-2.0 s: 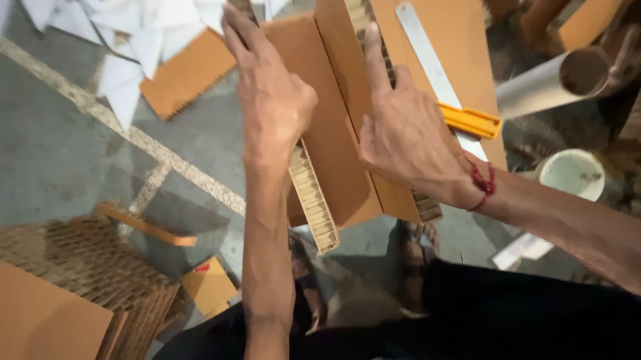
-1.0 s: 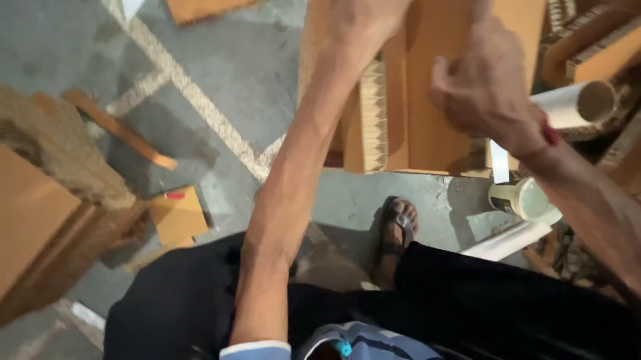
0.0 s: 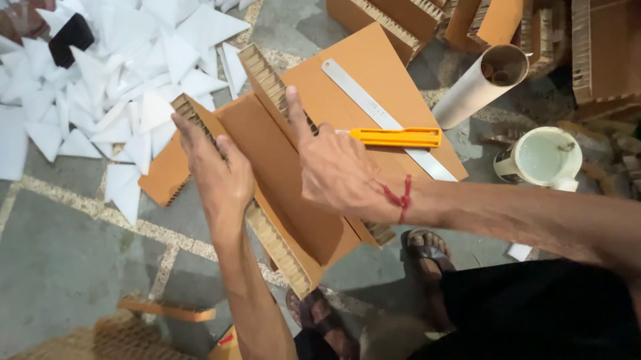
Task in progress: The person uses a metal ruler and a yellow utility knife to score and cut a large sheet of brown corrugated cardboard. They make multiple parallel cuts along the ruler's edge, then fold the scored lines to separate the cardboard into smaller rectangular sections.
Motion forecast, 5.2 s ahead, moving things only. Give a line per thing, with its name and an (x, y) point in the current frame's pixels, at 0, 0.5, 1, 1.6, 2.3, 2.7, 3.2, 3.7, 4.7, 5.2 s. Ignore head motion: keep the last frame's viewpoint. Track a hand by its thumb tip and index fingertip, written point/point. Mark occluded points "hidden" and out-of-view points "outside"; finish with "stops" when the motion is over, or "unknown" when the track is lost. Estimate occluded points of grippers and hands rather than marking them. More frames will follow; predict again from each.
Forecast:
grooved brown honeycomb cardboard sheet: (282, 172) (287, 176) (282, 170) (284, 184) (284, 181) (283, 179) (279, 182) (285, 177) (243, 224) (289, 209)
left hand: (222, 136)/(174, 113) (233, 136)/(188, 112) (225, 128)/(176, 103) (228, 141)/(180, 121) (220, 140)/(170, 117) (191, 145)/(178, 120) (190, 145)/(173, 118) (200, 147)/(220, 127) (210, 246)/(174, 176) (240, 269)/(190, 200)
right hand: (301, 168)/(296, 87) (285, 178)/(282, 104) (286, 184)/(287, 117) (280, 139)/(284, 79) (265, 114)/(252, 48) (249, 87)/(264, 42) (243, 88)/(243, 71) (255, 86)/(256, 79) (367, 250)/(353, 224) (357, 249)/(339, 187)

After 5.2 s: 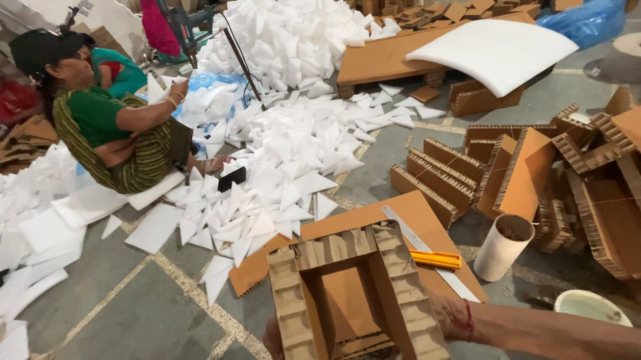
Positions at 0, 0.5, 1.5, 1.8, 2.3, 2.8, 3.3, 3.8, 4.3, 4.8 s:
grooved brown honeycomb cardboard sheet: (346, 295) (324, 286) (339, 316) (338, 309) (332, 308) (330, 307) (332, 308) stops
yellow utility knife: (433, 259) (433, 259) (446, 291) (440, 274) (324, 252) (329, 257) (322, 256) (335, 253) (324, 253) (326, 257)
left hand: (309, 325)/(289, 279) (314, 301)/(282, 275) (331, 339)/(315, 270) (331, 337)/(314, 271) (327, 335)/(314, 268) (329, 335)/(315, 267) (329, 333)/(315, 268) (332, 333)/(316, 268) (330, 332)/(314, 267) (326, 332)/(316, 267)
right hand: (390, 343)/(378, 286) (366, 320)/(371, 243) (437, 289)/(430, 260) (432, 267)/(437, 266) (337, 262)/(339, 260) (344, 271)/(341, 256) (330, 272)/(334, 257) (349, 262)/(352, 259) (339, 274)/(339, 247) (340, 285)/(342, 255)

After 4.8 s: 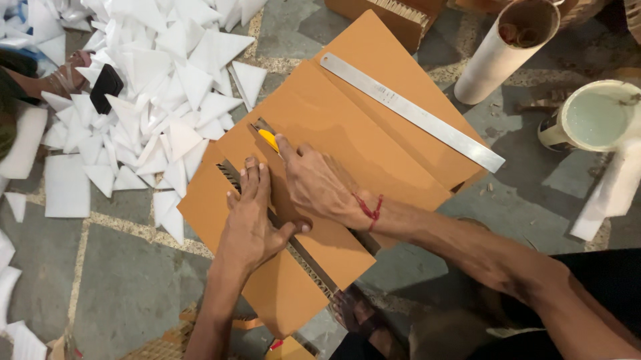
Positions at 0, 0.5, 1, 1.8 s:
yellow utility knife: (270, 141) (270, 143) (290, 164) (268, 138)
right hand: (297, 174)/(284, 135) (298, 181)/(284, 137) (313, 208)/(305, 159) (292, 160)/(280, 129)

